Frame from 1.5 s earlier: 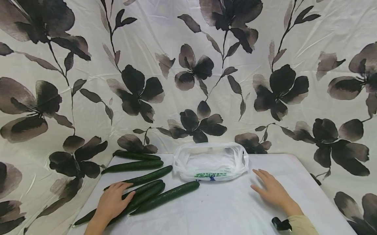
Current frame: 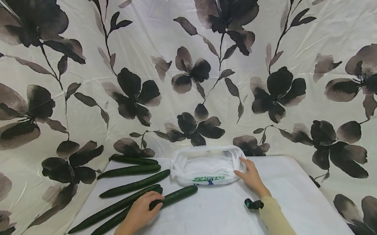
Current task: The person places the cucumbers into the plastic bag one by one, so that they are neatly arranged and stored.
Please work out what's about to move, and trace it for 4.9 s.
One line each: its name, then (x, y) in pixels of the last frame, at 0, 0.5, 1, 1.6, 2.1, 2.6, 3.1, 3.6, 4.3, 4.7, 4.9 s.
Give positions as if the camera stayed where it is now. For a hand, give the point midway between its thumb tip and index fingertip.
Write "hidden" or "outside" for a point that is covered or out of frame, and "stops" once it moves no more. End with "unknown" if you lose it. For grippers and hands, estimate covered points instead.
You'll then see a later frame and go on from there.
dark green cucumber: (164, 202) (164, 202) (164, 202) (164, 201) (163, 201) (164, 203) (164, 203) (166, 204) (166, 205) (169, 202) (173, 194)
left hand: (159, 200) (164, 200) (168, 197) (169, 197) (170, 197) (171, 197) (172, 197) (173, 198) (172, 200) (174, 198) (177, 191)

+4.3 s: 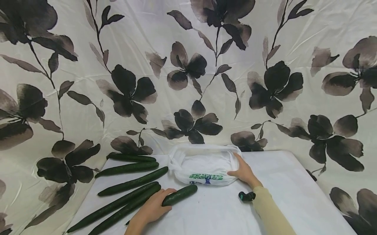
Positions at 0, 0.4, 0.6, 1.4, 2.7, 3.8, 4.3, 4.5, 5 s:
dark green cucumber: (164, 202) (167, 199) (171, 192) (189, 163) (198, 158) (203, 156) stops
left hand: (170, 198) (172, 196) (175, 188) (190, 162) (200, 157) (205, 155) stops

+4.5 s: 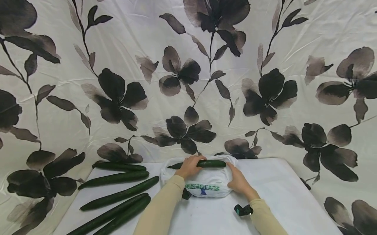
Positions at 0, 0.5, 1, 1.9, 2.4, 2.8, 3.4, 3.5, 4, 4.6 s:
left hand: (199, 163) (198, 165) (197, 165) (196, 161) (184, 168) (177, 185) (166, 188) (159, 187) (135, 204) (127, 214)

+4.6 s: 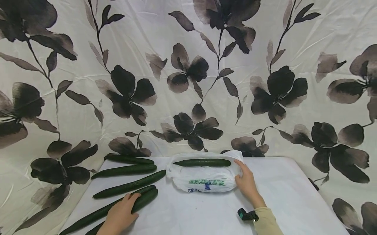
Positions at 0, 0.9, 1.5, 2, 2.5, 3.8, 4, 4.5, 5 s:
dark green cucumber: (123, 213) (122, 213) (121, 214) (127, 201) (144, 183) (172, 166) (180, 164) (192, 160) (201, 159)
left hand: (135, 204) (131, 205) (134, 199) (140, 188) (155, 175) (181, 163) (187, 160) (198, 157) (206, 157)

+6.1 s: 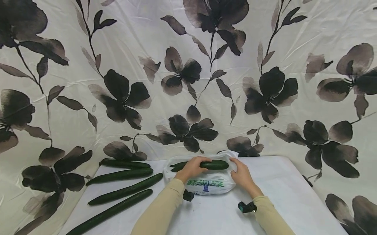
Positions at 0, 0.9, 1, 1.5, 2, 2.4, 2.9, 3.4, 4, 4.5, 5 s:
left hand: (205, 165) (203, 165) (203, 165) (203, 167) (202, 168) (201, 169) (188, 168) (166, 174) (138, 189) (124, 202) (117, 207)

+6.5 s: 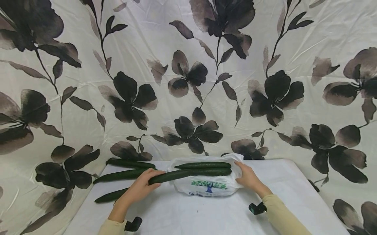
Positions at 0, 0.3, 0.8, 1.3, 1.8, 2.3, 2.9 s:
long dark green cucumber: (146, 182) (155, 178) (170, 173) (187, 169) (205, 161) (210, 165) (204, 170)
left hand: (159, 177) (167, 173) (181, 170) (195, 167) (209, 161) (213, 164) (205, 167)

